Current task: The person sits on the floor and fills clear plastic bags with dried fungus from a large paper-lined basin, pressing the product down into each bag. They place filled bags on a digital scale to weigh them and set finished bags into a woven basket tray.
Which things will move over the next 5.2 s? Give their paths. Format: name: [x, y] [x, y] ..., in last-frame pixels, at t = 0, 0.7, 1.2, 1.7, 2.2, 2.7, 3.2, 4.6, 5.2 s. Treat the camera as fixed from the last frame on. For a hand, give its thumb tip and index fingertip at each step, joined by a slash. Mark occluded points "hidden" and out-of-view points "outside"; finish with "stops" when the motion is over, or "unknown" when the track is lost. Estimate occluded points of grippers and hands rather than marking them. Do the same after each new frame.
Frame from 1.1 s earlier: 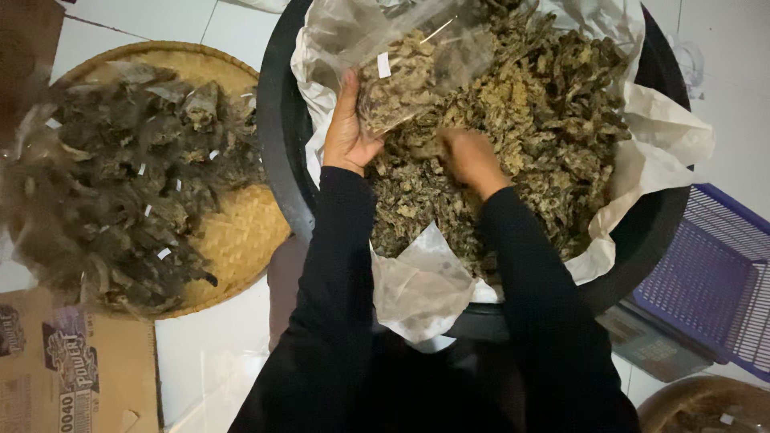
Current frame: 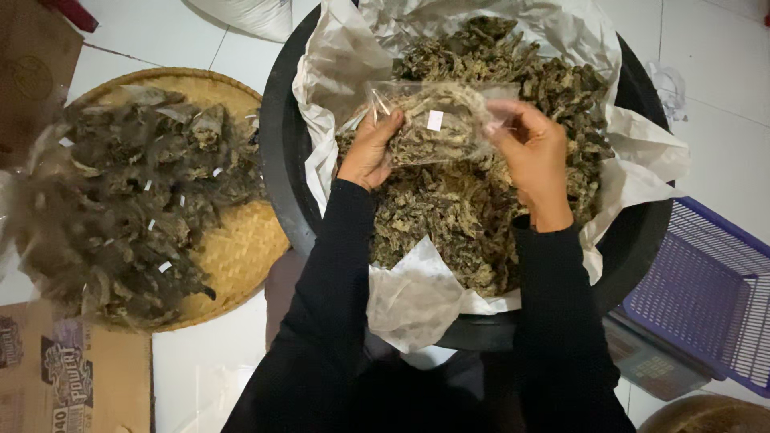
clear plastic bag of dried fungus with white label: [439, 121] [444, 130] [432, 132] [387, 85] [387, 87] [418, 92] [448, 128] [430, 104] [427, 107]
piece of dried fungus: hidden hidden hidden hidden hidden [528, 99] [485, 132] hidden hidden
left hand: [398, 115]/[392, 95] [406, 117]/[404, 100] [389, 111]/[404, 114] [339, 96]/[364, 92] [341, 94]/[363, 92] [360, 93]/[387, 89] [403, 110]/[413, 108] [371, 95]/[391, 95] [371, 98]/[388, 94]
right hand: [489, 127]/[491, 107] [484, 123]/[486, 112] [492, 123]/[483, 109] [418, 195]/[421, 172] [424, 197]/[427, 183] [544, 119]/[541, 107] [511, 131]/[519, 122] [439, 203]/[436, 190] [441, 216]/[436, 194]

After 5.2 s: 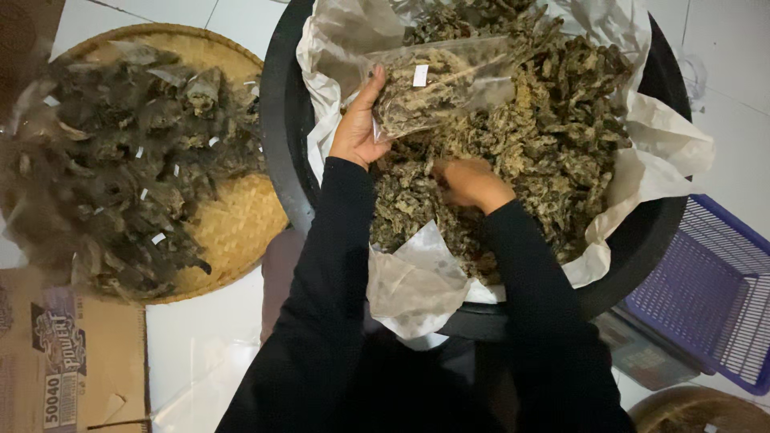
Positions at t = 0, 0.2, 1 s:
right hand: [444, 200]/[440, 177] [443, 200]/[444, 179] [437, 166]/[436, 149]

